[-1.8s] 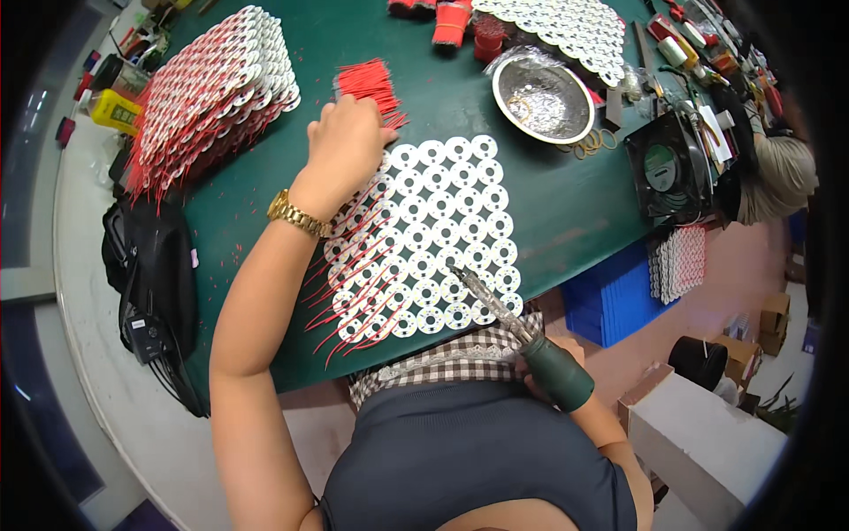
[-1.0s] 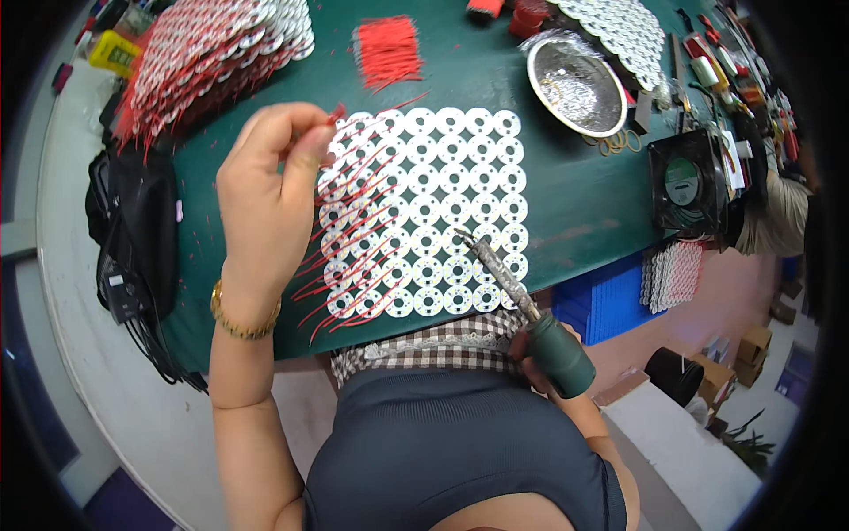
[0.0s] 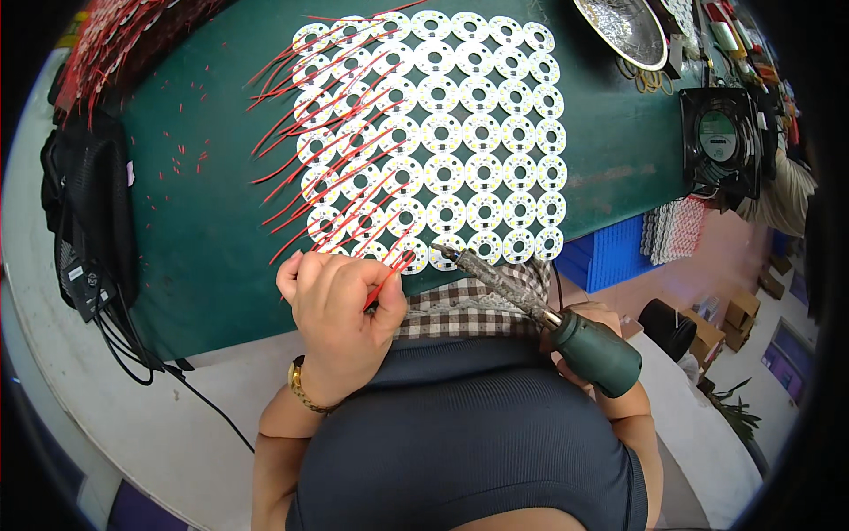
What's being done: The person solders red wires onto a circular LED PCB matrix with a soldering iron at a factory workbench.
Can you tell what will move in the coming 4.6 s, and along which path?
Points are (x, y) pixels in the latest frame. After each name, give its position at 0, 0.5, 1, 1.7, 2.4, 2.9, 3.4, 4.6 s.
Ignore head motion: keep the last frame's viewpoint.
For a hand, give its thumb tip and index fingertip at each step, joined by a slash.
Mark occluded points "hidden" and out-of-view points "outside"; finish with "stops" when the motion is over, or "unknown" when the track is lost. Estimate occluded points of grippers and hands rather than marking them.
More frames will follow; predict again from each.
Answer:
small bunch of red wires: (386, 280) (392, 277) (399, 268) (399, 266) (427, 261) (428, 254) (429, 255) (445, 267)
left hand: (395, 273)/(383, 284) (397, 277)/(390, 282) (393, 270)/(389, 278) (394, 270)/(388, 276) (418, 267)/(416, 265) (419, 266)/(414, 263) (419, 267)/(416, 262) (427, 279)/(424, 290)
right hand: (548, 365)/(550, 339) (544, 363)/(551, 335) (546, 366)/(549, 337) (543, 362)/(551, 331) (556, 358)/(555, 339) (539, 343)/(547, 324) (544, 360)/(554, 336) (549, 363)/(553, 347)

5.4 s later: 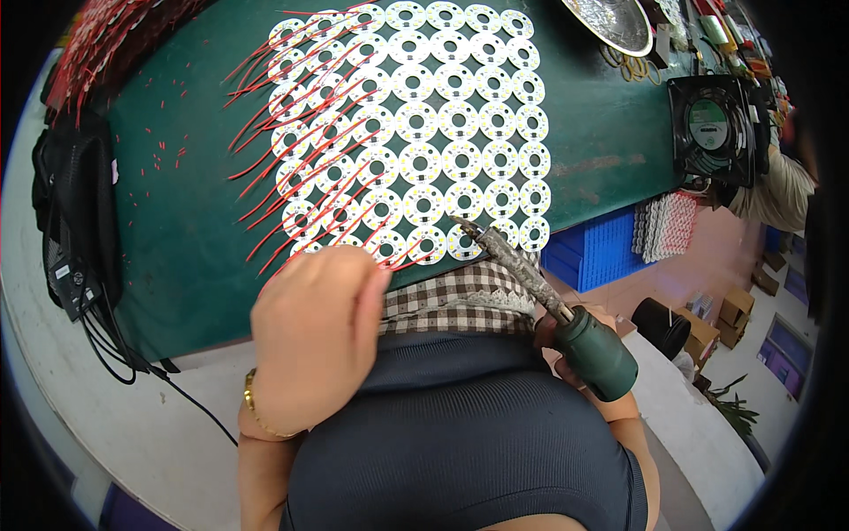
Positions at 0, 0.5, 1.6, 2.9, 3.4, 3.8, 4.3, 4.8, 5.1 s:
green soldering iron: (578, 329) (580, 331) (557, 340) (551, 325) (549, 328) (564, 323) (557, 310) (542, 314) (550, 319)
small bunch of red wires: (385, 267) (437, 291) (439, 281) (417, 224) (415, 223) (395, 211) (410, 214) stops
left hand: (370, 278)/(363, 282) (419, 302)/(423, 287) (417, 290)/(422, 281) (409, 227)/(402, 242) (410, 228)/(400, 243) (394, 223)/(389, 220) stops
right hand: (539, 365)/(545, 333) (553, 376)/(550, 343) (537, 360)/(549, 343) (533, 357)/(537, 337) (535, 353)/(537, 334) (544, 346)/(543, 334) (531, 347)/(532, 322) (522, 355)/(522, 331) (530, 351)/(527, 331)

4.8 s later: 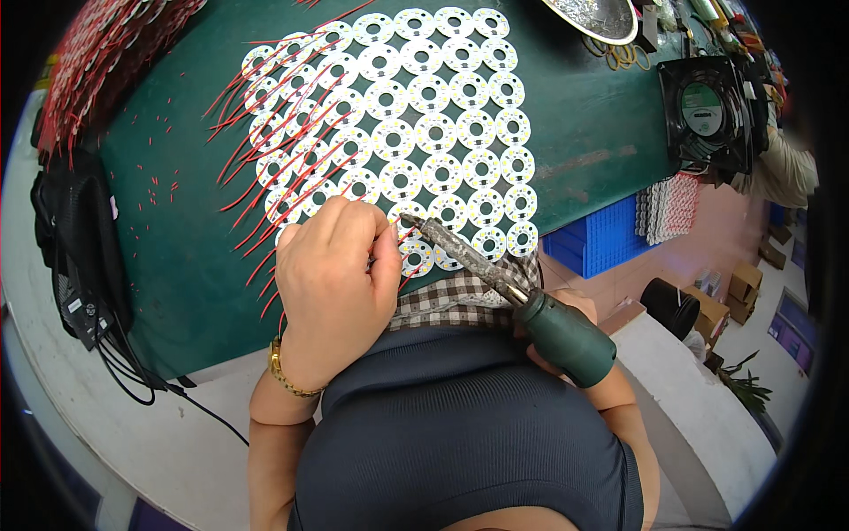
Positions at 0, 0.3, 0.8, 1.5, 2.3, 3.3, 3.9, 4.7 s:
green soldering iron: (539, 311) (547, 315) (539, 313) (562, 291) (579, 235) (623, 126) (530, 121) (512, 129)
small bunch of red wires: (394, 224) (396, 223) (396, 223) (393, 224) hidden outside (350, 45) (349, 41)
left hand: (384, 234)/(378, 240) (381, 232)/(378, 239) (384, 233)/(378, 241) (380, 233)/(380, 235) (350, 30)/(341, 24) outside (335, 52)/(327, 61) (339, 50)/(329, 57)
right hand: (521, 351)/(520, 328) (529, 346)/(525, 328) (524, 351)/(524, 327) (522, 326)/(522, 294) (559, 285)/(543, 237) (614, 224)/(581, 149) (525, 202)/(514, 141) (518, 211)/(509, 169)

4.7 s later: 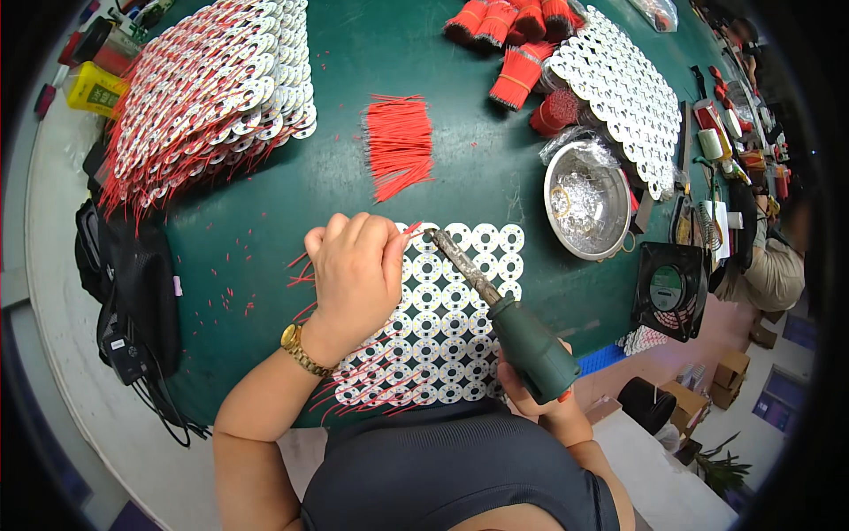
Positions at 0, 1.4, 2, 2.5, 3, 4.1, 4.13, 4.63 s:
green soldering iron: (508, 316) (542, 312) (524, 315) (519, 315) (517, 322) (554, 313) (553, 310) (523, 325)
small bunch of red wires: (407, 231) (420, 246) (421, 232) (420, 232) (421, 235) (415, 232) (411, 232) (418, 265)
left hand: (399, 236)/(391, 243) (412, 247)/(403, 251) (417, 238)/(402, 244) (414, 237)/(403, 245) (416, 240)/(405, 245) (409, 239)/(397, 244) (406, 239)/(395, 245) (409, 267)/(393, 274)
right hand: (499, 370)/(498, 349) (514, 370)/(519, 329) (507, 370)/(510, 340) (504, 372)/(506, 346) (505, 373)/(503, 353) (521, 369)/(527, 327) (520, 368)/(526, 323) (518, 394)/(513, 340)

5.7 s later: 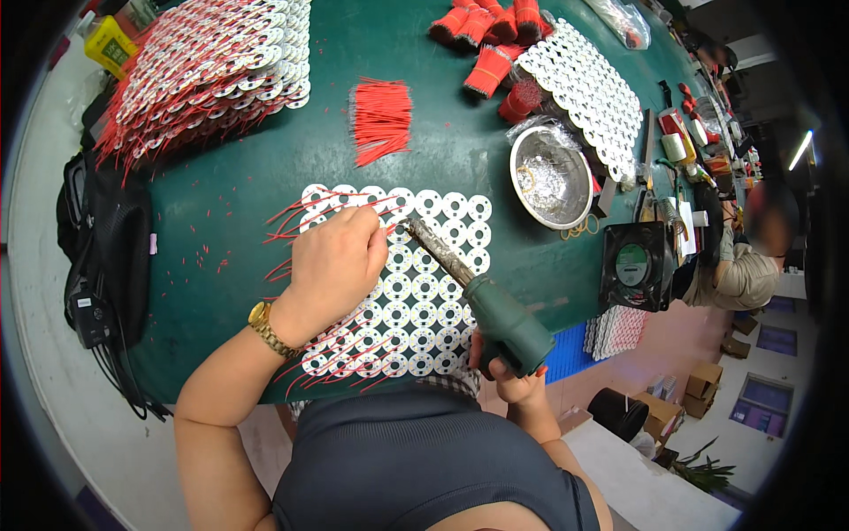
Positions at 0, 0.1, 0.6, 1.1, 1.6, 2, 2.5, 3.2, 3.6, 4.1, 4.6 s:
green soldering iron: (484, 295) (483, 295) (480, 295) (490, 298) (517, 297) (495, 296) (472, 307) (470, 307) (468, 309) (469, 306) (499, 317)
small bunch of red wires: (390, 230) (389, 230) (389, 228) (389, 229) (368, 205) (382, 251) (377, 257) (378, 246) (381, 254) stops
left hand: (380, 231)/(366, 241) (379, 233)/(366, 239) (381, 230)/(366, 240) (380, 230)/(368, 238) (357, 212)/(343, 219) (373, 244)/(357, 251) stops
right hand: (479, 365)/(476, 340) (478, 363)/(476, 348) (474, 368)/(476, 355) (479, 375)/(478, 326) (510, 374)/(497, 315) (499, 377)/(479, 315) (471, 384)/(465, 330) (460, 381)/(459, 350) (458, 387)/(459, 342) (463, 382)/(464, 329) (485, 389)/(475, 333)

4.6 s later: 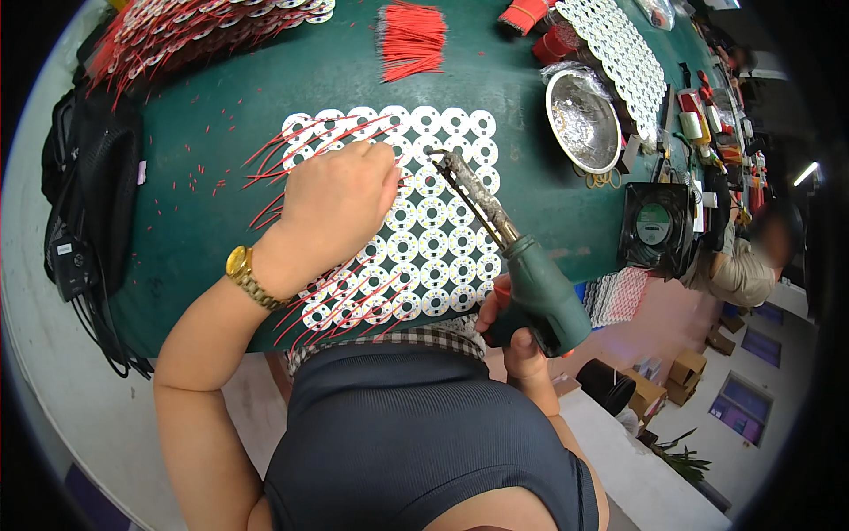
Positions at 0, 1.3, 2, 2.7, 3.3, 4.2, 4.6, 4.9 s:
green soldering iron: (525, 258) (489, 288) (491, 285) (525, 299) (495, 306) stops
left hand: (389, 171)/(374, 179) (376, 188)/(365, 195) (380, 182)/(365, 193) (379, 182)/(363, 193) (392, 195)/(376, 203) (392, 192)/(378, 202) stops
right hand: (508, 336)/(497, 275) (450, 356)/(462, 306) (459, 359)/(471, 302) (484, 366)/(479, 309) (475, 372)/(469, 304) (460, 368)/(471, 317) stops

